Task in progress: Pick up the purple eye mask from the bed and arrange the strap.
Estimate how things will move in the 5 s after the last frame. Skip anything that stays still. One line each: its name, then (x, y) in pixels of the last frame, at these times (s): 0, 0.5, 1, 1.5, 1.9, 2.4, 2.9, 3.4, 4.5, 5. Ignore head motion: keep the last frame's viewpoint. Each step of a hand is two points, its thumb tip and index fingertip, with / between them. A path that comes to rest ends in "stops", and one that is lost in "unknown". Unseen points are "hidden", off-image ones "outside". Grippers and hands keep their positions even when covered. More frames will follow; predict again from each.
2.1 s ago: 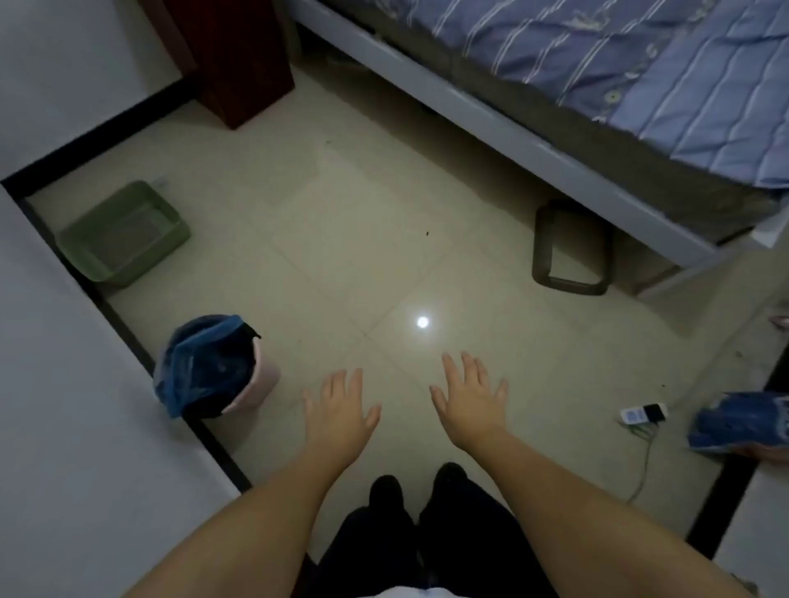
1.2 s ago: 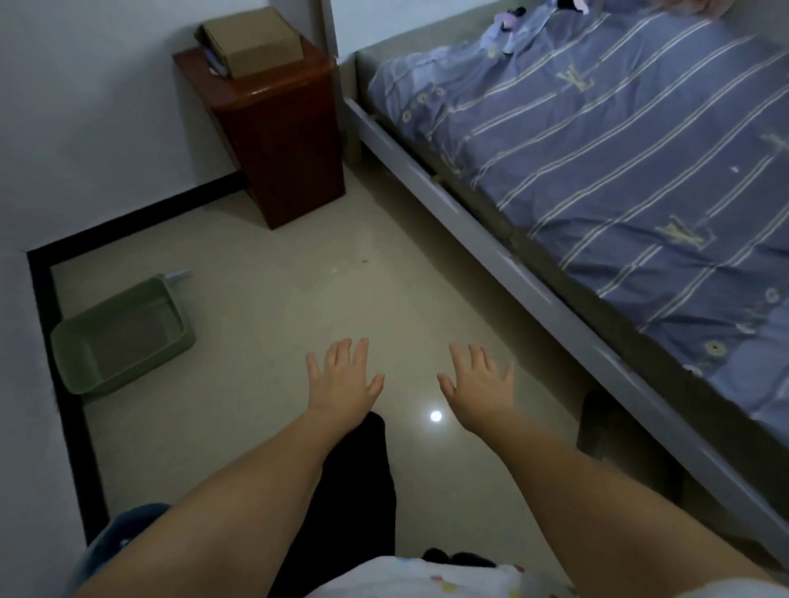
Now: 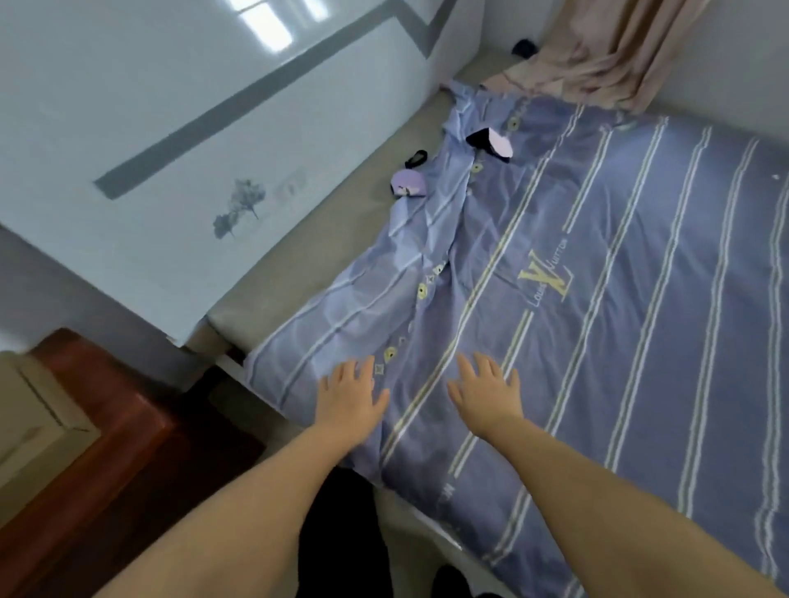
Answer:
purple eye mask: (408, 183) (408, 183) (412, 179) (371, 213) (327, 192) (219, 236) outside (21, 377) (85, 398) outside
left hand: (387, 387)/(368, 355) (391, 231)/(387, 219) (405, 190)/(397, 197) (363, 202)/(362, 211) (309, 203)/(304, 192) (189, 215)/(191, 216) outside (56, 456)/(88, 389) outside/(105, 584) outside
right hand: (452, 376)/(461, 350) (405, 236)/(417, 229) (406, 247)/(414, 240) (402, 245)/(403, 246) (337, 178)/(338, 191) (225, 195)/(236, 180) outside outside (154, 356)/(164, 368) outside

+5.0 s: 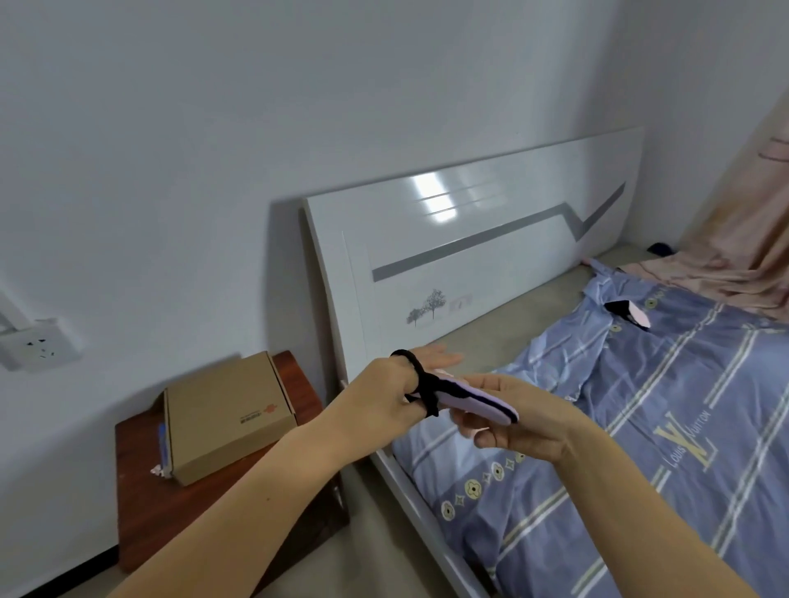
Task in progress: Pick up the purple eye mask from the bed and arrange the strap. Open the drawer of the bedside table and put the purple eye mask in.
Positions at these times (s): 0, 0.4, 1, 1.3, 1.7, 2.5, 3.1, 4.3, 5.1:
purple eye mask: (475, 398) (490, 445) (418, 403) (382, 444) (287, 480) (239, 511) (269, 533) (327, 532) (236, 547)
wooden drawer with red-brown front: hidden hidden hidden hidden (251, 518) (251, 518) (251, 518) (273, 553) (288, 550)
left hand: (421, 397)/(427, 392) (472, 430)/(496, 408) (392, 398)/(410, 343) (375, 430)/(377, 386) (268, 518)/(274, 519) (237, 513)/(241, 507) (260, 533)/(262, 529) outside (233, 563)/(229, 562)
right hand: (451, 398)/(432, 400) (482, 328)/(428, 309) (434, 368)/(411, 368) (380, 419)/(362, 421) (314, 465)/(302, 466) (266, 499)/(257, 516) (285, 527)/(282, 544) (354, 527)/(350, 521) (255, 535)/(256, 546)

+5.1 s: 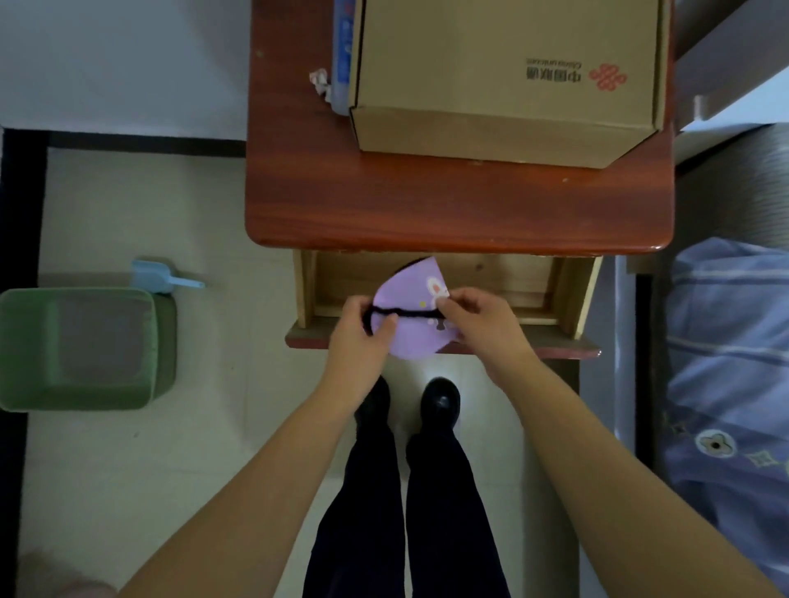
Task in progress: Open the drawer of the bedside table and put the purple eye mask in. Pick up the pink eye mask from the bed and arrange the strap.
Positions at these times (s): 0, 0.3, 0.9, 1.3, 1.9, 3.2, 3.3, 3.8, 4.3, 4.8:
purple eye mask: (413, 309) (374, 269) stops
left hand: (395, 314)/(390, 308) (342, 267)/(345, 261) (412, 328)/(419, 315) outside outside outside outside outside unknown
right hand: (437, 299)/(432, 312) (397, 258)/(394, 264) (559, 298)/(564, 293) outside outside outside outside outside unknown

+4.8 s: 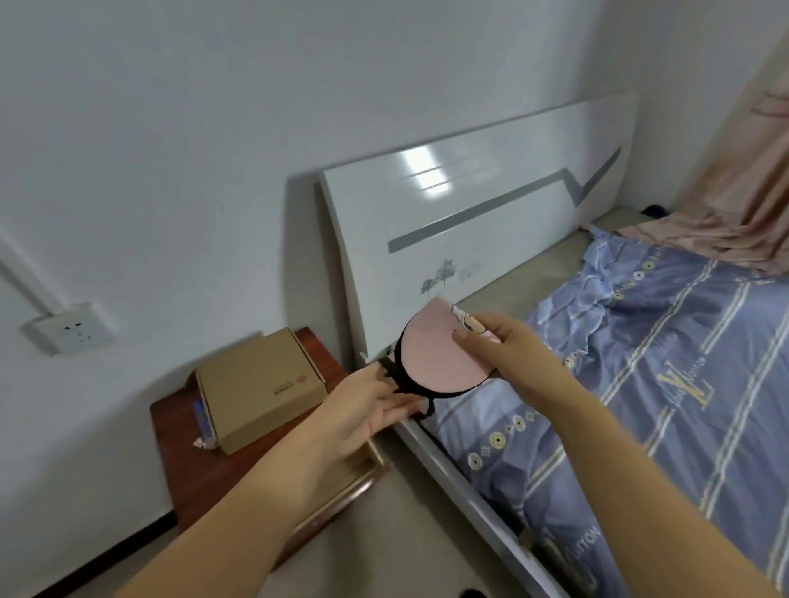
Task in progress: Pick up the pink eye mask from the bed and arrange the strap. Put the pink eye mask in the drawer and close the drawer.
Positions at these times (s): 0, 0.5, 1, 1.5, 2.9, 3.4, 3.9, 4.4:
pink eye mask: (441, 350) (476, 393) (544, 451) (509, 415) (322, 480) (317, 478) (315, 476) hidden
wooden drawer with red-brown front: (335, 496) (335, 496) (335, 496) (335, 496) (335, 496) (335, 496) (318, 511) (292, 473)
left hand: (403, 386)/(416, 363) (470, 403)/(494, 331) (484, 425)/(543, 389) (459, 399)/(505, 363) (304, 493)/(310, 497) (299, 501)/(298, 499) (258, 568)/(260, 560) (229, 502)/(229, 490)
right hand: (456, 331)/(448, 332) (471, 376)/(469, 385) (475, 384)/(451, 377) (504, 356)/(472, 372) (336, 471)/(338, 471) (334, 470)/(338, 461) (355, 489)/(352, 493) (332, 444)/(327, 433)

